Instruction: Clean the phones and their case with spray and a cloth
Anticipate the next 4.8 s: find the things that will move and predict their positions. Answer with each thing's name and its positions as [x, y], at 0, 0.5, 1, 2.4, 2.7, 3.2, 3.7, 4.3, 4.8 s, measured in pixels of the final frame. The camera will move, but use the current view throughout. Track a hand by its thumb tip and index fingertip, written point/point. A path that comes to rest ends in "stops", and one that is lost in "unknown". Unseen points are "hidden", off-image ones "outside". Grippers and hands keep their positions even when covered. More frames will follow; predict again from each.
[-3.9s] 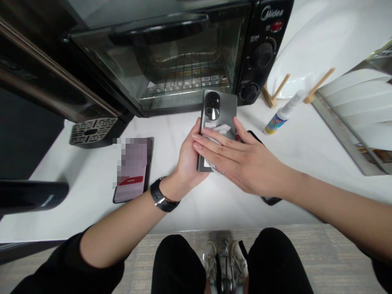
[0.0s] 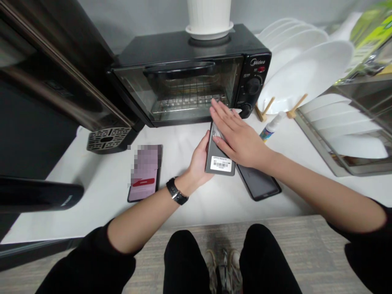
gray smartphone with barcode sticker: [223, 144] [216, 138] hidden [212, 137] [221, 144] [219, 139] [213, 138] [220, 140] [221, 141]
light gray cleaning cloth: [224, 125] [216, 145] [213, 151] [212, 152] [218, 131] [217, 150] [215, 163] [215, 147] [213, 142]
right hand: [215, 140]/[209, 110] [217, 153]/[202, 131] [214, 159]/[203, 146] [213, 175]/[199, 145] [212, 153]/[206, 119] [224, 178]/[208, 148] [221, 188]/[207, 152] [216, 183]/[204, 141] [214, 172]/[200, 137]

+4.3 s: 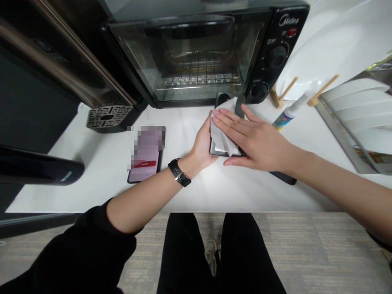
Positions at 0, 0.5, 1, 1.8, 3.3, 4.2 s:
light gray cleaning cloth: [225, 129] [223, 123] [234, 110] [232, 120] [232, 127] [240, 110]
right hand: [223, 170]/[213, 122] [221, 156]/[208, 117] [230, 137]/[224, 99] [229, 152]/[218, 115] [231, 144]/[214, 122] [236, 132]/[239, 82]

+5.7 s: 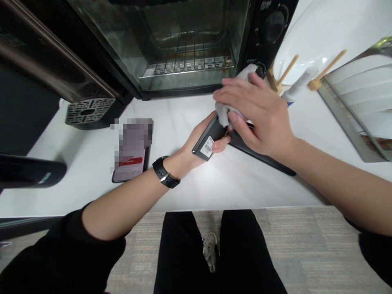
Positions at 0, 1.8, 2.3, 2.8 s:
light gray cleaning cloth: [232, 100] [230, 101] [217, 124] [232, 102]
right hand: [230, 121]/[209, 106] [216, 135]/[206, 100] [211, 162]/[191, 127] [217, 131]/[208, 102]

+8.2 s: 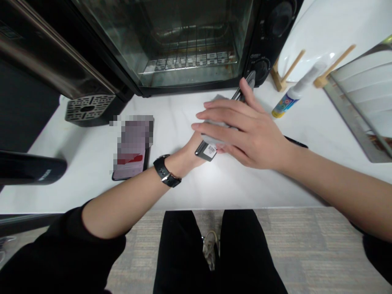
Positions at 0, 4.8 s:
light gray cleaning cloth: [220, 120] [270, 122]
right hand: [219, 140]/[195, 127] [267, 140]/[243, 129]

